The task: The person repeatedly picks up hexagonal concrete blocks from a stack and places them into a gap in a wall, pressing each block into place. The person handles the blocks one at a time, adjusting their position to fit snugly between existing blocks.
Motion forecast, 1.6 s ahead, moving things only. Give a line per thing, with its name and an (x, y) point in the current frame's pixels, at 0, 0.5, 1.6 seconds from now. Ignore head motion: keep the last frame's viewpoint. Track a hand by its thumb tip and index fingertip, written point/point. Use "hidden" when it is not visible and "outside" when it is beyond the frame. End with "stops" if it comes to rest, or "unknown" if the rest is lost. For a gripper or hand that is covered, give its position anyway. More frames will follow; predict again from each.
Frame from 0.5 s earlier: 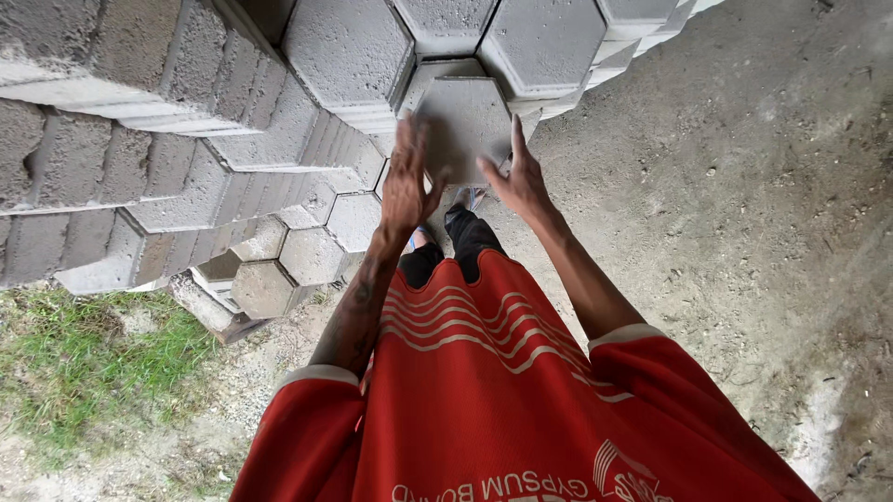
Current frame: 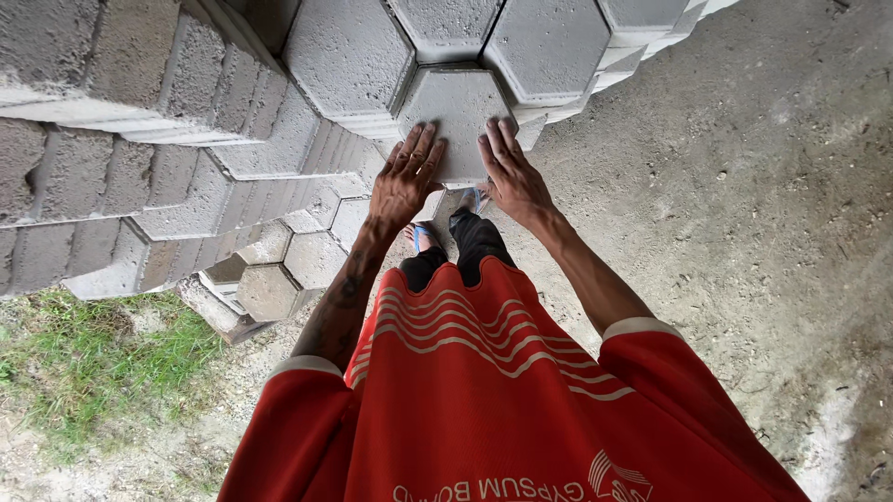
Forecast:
gray hexagonal concrete block: (458, 123) (457, 101) (450, 119)
left hand: (447, 187)/(444, 142) (449, 163)/(443, 119) (436, 194)/(431, 158)
right hand: (474, 184)/(477, 139) (476, 162)/(476, 114) (474, 176)/(480, 131)

